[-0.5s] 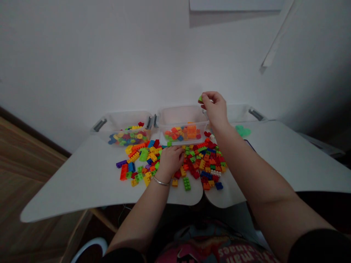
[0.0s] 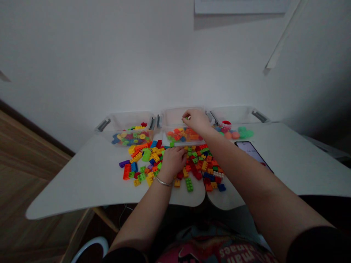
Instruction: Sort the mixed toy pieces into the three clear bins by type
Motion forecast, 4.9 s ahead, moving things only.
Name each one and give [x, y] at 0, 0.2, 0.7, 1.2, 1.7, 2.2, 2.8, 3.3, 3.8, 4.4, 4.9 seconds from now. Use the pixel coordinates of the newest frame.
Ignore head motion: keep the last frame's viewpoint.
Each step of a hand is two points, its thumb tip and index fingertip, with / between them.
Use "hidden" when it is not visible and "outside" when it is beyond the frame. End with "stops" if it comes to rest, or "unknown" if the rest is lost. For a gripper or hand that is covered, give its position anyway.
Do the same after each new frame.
right hand: [184, 119]/[183, 118] [186, 116]/[182, 115] [212, 139]/[209, 137] [216, 153]/[223, 145] [221, 155]/[226, 148] [216, 155]/[222, 146] [218, 148]/[219, 142] [219, 145]/[219, 139] [218, 151]/[217, 148] [219, 150]/[218, 149] [216, 144]/[215, 143]

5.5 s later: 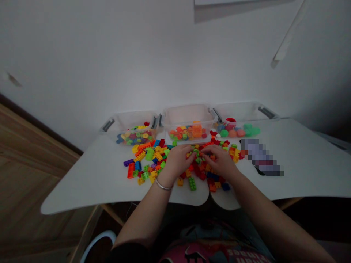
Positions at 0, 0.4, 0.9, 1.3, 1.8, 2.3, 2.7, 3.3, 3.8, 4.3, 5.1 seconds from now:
small lime green toy piece: [195, 151] [144, 118] [146, 123] hidden hidden hidden hidden hidden hidden hidden hidden
small orange brick: hidden hidden hidden hidden hidden hidden hidden [210, 152] [224, 121] [206, 113] hidden
left hand: [195, 153]/[194, 153] [143, 121]/[143, 118] [145, 124]/[145, 124] [142, 124]/[142, 121] [192, 156]/[193, 150] [194, 161]/[196, 156] stops
right hand: [203, 155]/[200, 153] [206, 157]/[203, 157] [207, 156]/[204, 158] [207, 156]/[205, 157] [209, 155]/[206, 152] [200, 156]/[199, 149] [202, 154]/[202, 150] [205, 151]/[202, 145] [222, 124]/[224, 119] [205, 114]/[201, 112] [206, 142]/[203, 140]

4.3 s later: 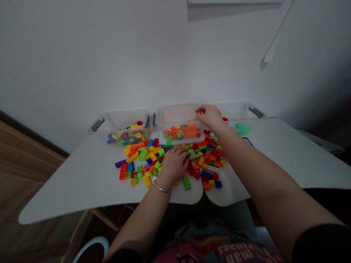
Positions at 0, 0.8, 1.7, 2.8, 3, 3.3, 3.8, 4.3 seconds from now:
right hand: [199, 114]/[196, 112] [200, 141]/[198, 139] [195, 148]/[195, 149] [196, 149]/[195, 147] [195, 155]/[194, 152] [198, 160]/[196, 157] [196, 155]/[195, 154] [196, 162]/[194, 162]

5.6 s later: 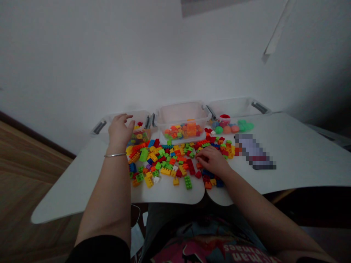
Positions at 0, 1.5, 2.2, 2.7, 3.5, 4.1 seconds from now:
small lime green brick: hidden [196, 152] [214, 113] [196, 110] hidden hidden
left hand: [134, 121]/[133, 117] [190, 158]/[193, 153] [188, 157]/[190, 151] stops
right hand: [199, 158]/[197, 158] [197, 155]/[194, 150] [214, 116]/[213, 109] [195, 111]/[195, 110] [210, 133]/[208, 129] [200, 153]/[201, 151]

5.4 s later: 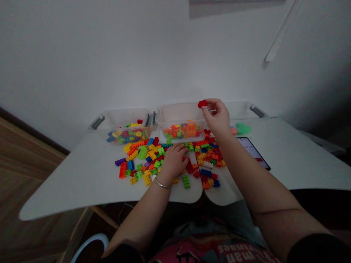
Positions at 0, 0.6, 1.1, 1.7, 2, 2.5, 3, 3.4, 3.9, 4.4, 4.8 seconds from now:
small red brick: [202, 104] [183, 117] hidden hidden hidden hidden hidden hidden hidden hidden hidden
small orange brick: hidden hidden hidden hidden hidden [201, 150] [211, 134] [203, 98] hidden hidden hidden
right hand: [203, 107]/[202, 102] [183, 116]/[185, 116] [198, 131]/[194, 129] [193, 156]/[197, 149] [197, 153]/[197, 149] [198, 152]/[198, 148] [212, 133]/[211, 131] [202, 94]/[203, 94] [190, 112]/[190, 109] [204, 113]/[201, 108] [201, 150]/[199, 145]

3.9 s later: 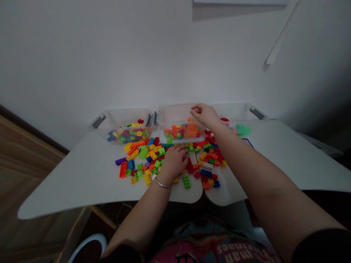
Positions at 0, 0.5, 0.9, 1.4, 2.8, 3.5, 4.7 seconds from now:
small lime green brick: hidden hidden hidden hidden [203, 142] [191, 112] hidden
bunch of mixed-color bricks: [208, 176] [208, 176] [208, 176] [208, 176] [208, 176] [208, 176] [208, 169]
right hand: [191, 112]/[191, 110] [206, 114]/[203, 109] [202, 150]/[200, 146] [196, 152]/[197, 150] [205, 143]/[205, 141] [191, 111]/[190, 110] [197, 177]/[193, 171]

